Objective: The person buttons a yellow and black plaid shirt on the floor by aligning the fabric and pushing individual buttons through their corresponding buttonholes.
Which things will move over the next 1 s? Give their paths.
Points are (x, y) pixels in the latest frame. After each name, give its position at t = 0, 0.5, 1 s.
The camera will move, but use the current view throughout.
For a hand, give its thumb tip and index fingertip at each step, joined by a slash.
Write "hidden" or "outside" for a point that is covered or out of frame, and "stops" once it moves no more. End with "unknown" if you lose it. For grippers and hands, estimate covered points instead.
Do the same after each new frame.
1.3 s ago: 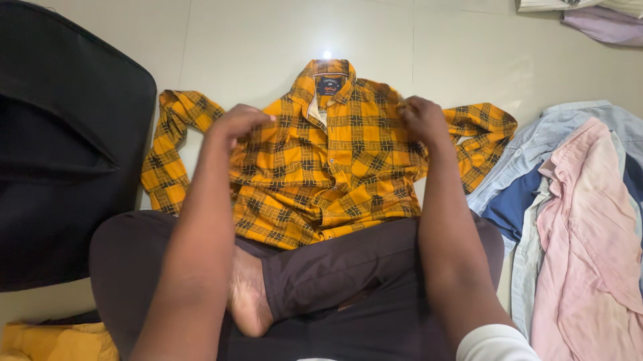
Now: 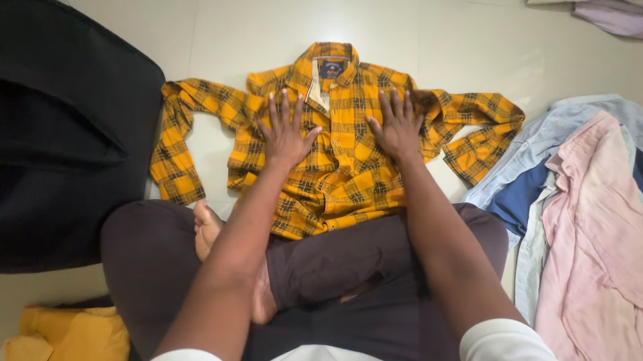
yellow and black plaid shirt: (336, 142) (329, 163) (333, 162)
left hand: (319, 128)/(299, 96) (316, 165)/(295, 128) (322, 143)/(320, 143)
right hand: (368, 118)/(382, 93) (374, 147)/(388, 119) (342, 152)/(348, 145)

